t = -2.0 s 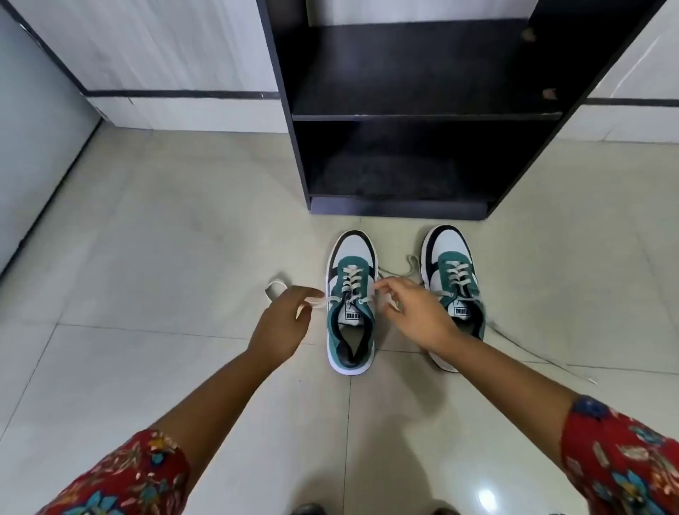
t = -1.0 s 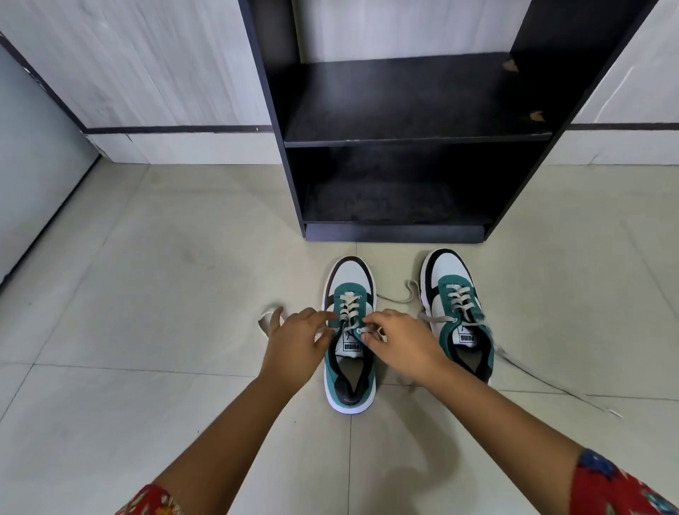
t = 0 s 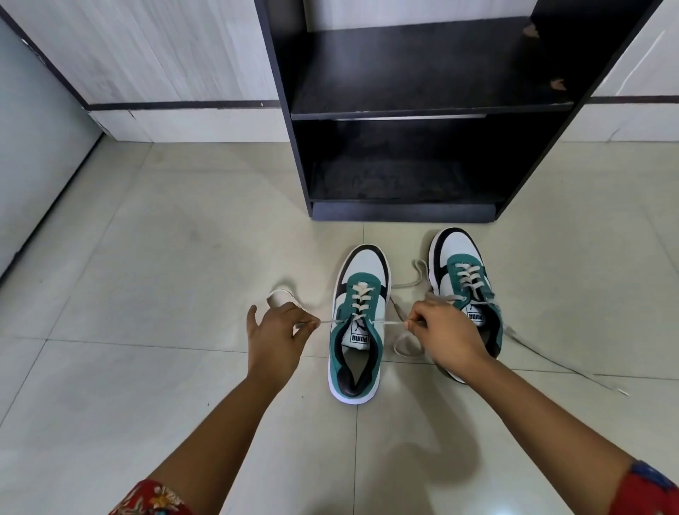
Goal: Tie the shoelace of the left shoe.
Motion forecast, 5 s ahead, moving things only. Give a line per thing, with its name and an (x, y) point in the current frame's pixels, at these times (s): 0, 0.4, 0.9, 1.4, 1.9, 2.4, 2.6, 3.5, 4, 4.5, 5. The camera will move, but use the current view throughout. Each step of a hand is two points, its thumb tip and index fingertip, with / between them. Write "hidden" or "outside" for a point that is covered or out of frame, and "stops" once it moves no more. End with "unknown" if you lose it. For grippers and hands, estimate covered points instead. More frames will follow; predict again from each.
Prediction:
left hand: (315, 316)/(314, 323) (317, 322)/(326, 333) (343, 308)/(352, 307) (336, 297)/(354, 301) (346, 273)/(351, 274) (340, 257)/(335, 288) (326, 268)/(306, 299) (321, 313)/(323, 314) (333, 319)/(337, 323) (330, 320)/(333, 328) (332, 276)/(347, 290)
right hand: (408, 316)/(411, 322) (407, 311)/(410, 322) (378, 312)/(373, 313) (388, 291)/(364, 294) (370, 284)/(372, 284) (369, 276)/(366, 295) (432, 250)/(437, 281) (395, 331)/(403, 336) (385, 321)/(384, 326) (387, 329)/(389, 336) (383, 284)/(368, 291)

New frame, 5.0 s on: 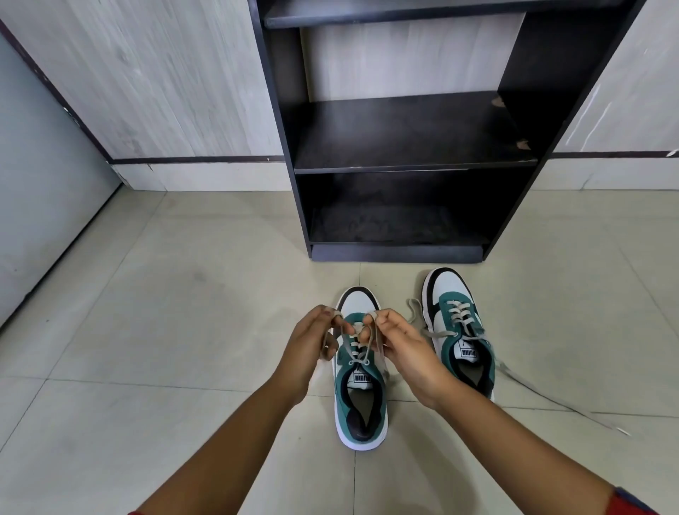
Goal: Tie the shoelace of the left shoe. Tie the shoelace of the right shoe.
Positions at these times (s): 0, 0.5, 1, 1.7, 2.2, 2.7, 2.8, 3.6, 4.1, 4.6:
white, teal and black sneaker: (360, 366) (361, 367) (360, 367) (360, 367) (360, 368) (359, 366) (359, 366) (358, 368) (330, 356) (328, 351)
left hand: (330, 311)/(343, 325) (357, 335)/(352, 313) (360, 339)/(351, 334) (353, 341)/(353, 339) (357, 343)/(362, 349) (324, 356)/(326, 357) (320, 350)/(320, 352) (319, 352)/(325, 352) (306, 335)/(317, 345) (390, 344)/(397, 329)
right hand: (377, 320)/(363, 326) (364, 338)/(365, 332) (369, 332)/(364, 339) (363, 327)/(365, 339) (368, 350)/(373, 359) (405, 348)/(411, 353) (405, 351)/(409, 358) (380, 372)/(394, 355) (334, 385)/(347, 352) (466, 350)/(459, 341)

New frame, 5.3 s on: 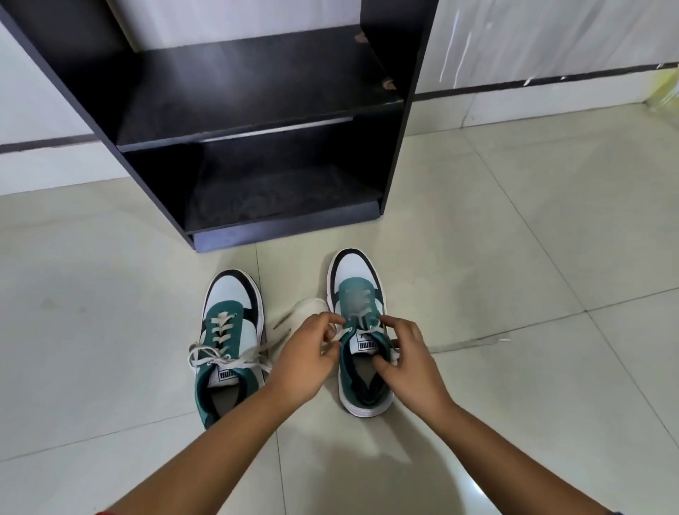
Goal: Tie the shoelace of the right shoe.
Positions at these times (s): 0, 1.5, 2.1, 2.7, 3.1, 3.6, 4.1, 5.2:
left hand: (334, 342)/(346, 321) (337, 325)/(335, 332) (349, 311)/(344, 340) (323, 319)/(335, 324) (362, 310)/(365, 318) (346, 297)/(341, 317) (341, 298)/(344, 322) (341, 322)/(340, 321)
right hand: (373, 355)/(376, 316) (398, 332)/(391, 352) (379, 321)/(374, 317) (388, 325)/(382, 324) (365, 317)/(362, 329) (366, 341)/(355, 301) (399, 287)/(407, 307) (378, 335)/(384, 338)

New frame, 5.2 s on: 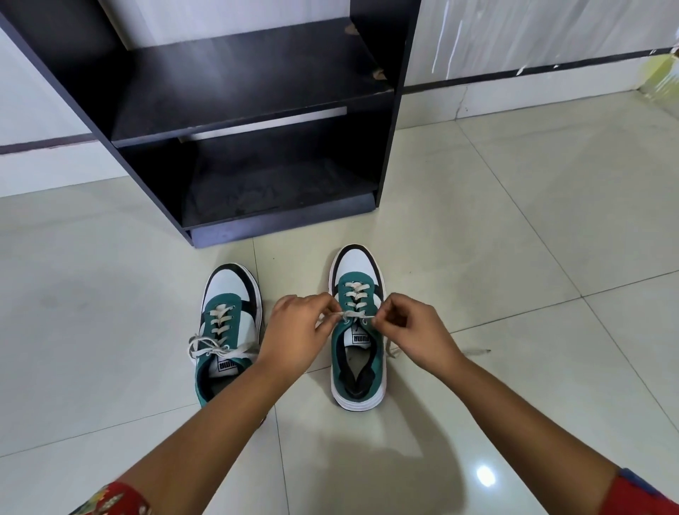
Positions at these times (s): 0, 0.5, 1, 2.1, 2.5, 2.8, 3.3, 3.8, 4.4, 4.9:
left hand: (337, 311)/(337, 309) (338, 316)/(339, 316) (327, 323)/(322, 329) (340, 290)/(358, 282) (355, 303)/(346, 268) (352, 302)/(349, 303) (350, 306)/(351, 300) (345, 317)/(336, 309) (344, 318)/(331, 316) (325, 306)/(316, 308)
right hand: (375, 323)/(380, 325) (383, 314)/(384, 318) (390, 328)/(398, 339) (371, 298)/(356, 279) (361, 301)/(359, 296) (359, 310)/(351, 291) (362, 293)/(359, 292) (369, 286)/(361, 300) (355, 320)/(360, 327) (393, 315)/(389, 321)

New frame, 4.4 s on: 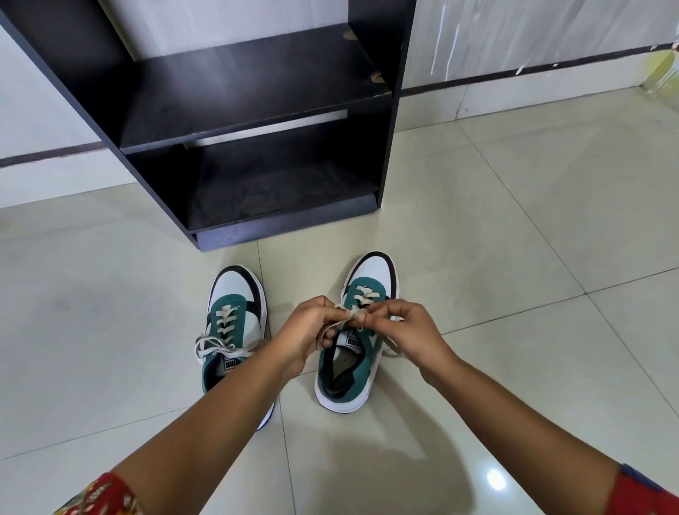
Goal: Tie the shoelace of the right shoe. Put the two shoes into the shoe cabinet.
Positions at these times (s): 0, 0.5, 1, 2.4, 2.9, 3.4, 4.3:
white, teal and black sneaker: (232, 345) (232, 345) (232, 345) (230, 352) (244, 349) (154, 235) outside
white, teal and black sneaker: (355, 331) (355, 331) (364, 332) (360, 335) (321, 329) (300, 219) outside
left hand: (346, 316)/(333, 314) (327, 305)/(318, 307) (323, 307)/(317, 309) (260, 412)/(236, 376) (253, 411)/(238, 415) (159, 362)/(122, 361) outside
right hand: (357, 318)/(362, 325) (394, 313)/(390, 318) (406, 309)/(413, 315) (365, 400)/(361, 354) (329, 375)/(337, 367) (337, 318)/(343, 292) outside

